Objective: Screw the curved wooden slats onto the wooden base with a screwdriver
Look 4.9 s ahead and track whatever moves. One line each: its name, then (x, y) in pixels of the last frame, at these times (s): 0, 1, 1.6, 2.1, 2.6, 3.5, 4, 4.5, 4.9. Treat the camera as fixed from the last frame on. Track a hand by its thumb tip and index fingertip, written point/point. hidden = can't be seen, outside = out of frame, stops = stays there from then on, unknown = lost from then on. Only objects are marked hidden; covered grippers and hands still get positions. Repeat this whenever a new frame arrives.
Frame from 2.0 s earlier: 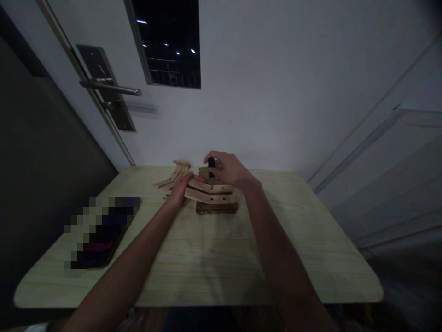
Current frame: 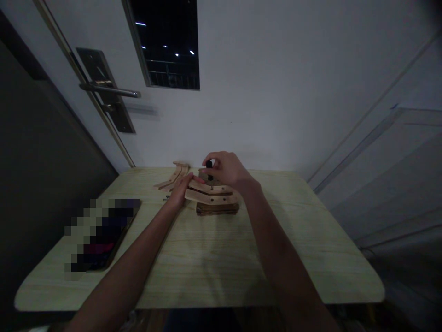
stubby black-handled screwdriver: (210, 170) (209, 170) (210, 168) (211, 169) (216, 174) stops
right hand: (203, 169)/(203, 168) (200, 170)/(201, 168) (198, 169)/(207, 172) (198, 167)/(205, 170) (213, 177)/(208, 164) (218, 175)/(214, 161) (215, 175)/(215, 166) (210, 172)/(207, 165) (216, 176)/(208, 163)

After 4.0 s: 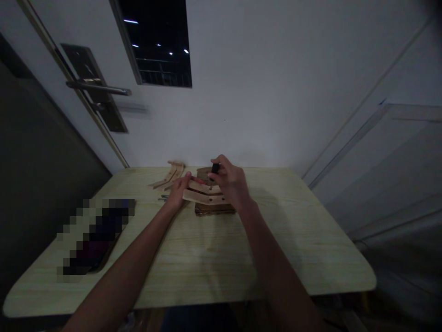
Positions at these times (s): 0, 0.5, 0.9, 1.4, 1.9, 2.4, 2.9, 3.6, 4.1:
right hand: (210, 173)/(210, 164) (204, 170)/(202, 163) (211, 174)/(203, 161) (203, 174)/(208, 171) (206, 175)/(197, 169) (206, 176)/(204, 168) (204, 173)/(203, 169) (202, 167)/(205, 163) (203, 168)/(210, 171)

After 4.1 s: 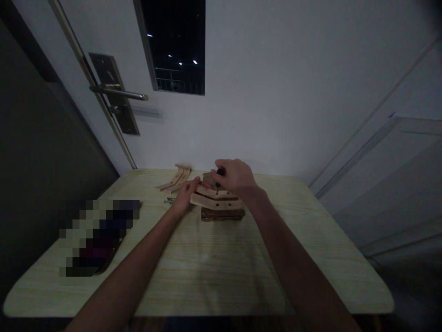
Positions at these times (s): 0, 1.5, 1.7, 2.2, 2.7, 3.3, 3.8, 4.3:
right hand: (212, 172)/(218, 176) (212, 178)/(213, 172) (213, 178)/(211, 167) (213, 175)/(210, 163) (206, 176)/(211, 172) (210, 165)/(212, 166) stops

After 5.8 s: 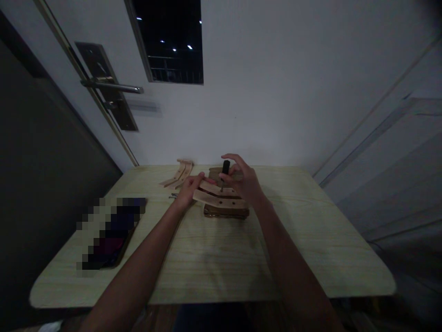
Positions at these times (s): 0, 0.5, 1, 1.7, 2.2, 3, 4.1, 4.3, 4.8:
stubby black-handled screwdriver: (225, 171) (219, 165) stops
right hand: (219, 175)/(222, 161) (215, 170)/(213, 155) (216, 169)/(215, 153) (216, 168)/(211, 155) stops

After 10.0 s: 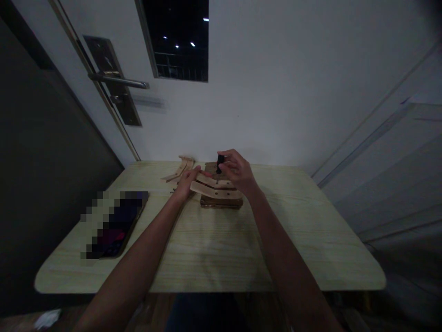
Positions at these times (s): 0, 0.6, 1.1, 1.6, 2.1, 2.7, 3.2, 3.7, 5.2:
left hand: (200, 165)/(209, 177) (200, 164)/(208, 177) (196, 164)/(208, 176) (203, 168)/(211, 176) (202, 167)/(210, 173) (205, 172)/(209, 175) stops

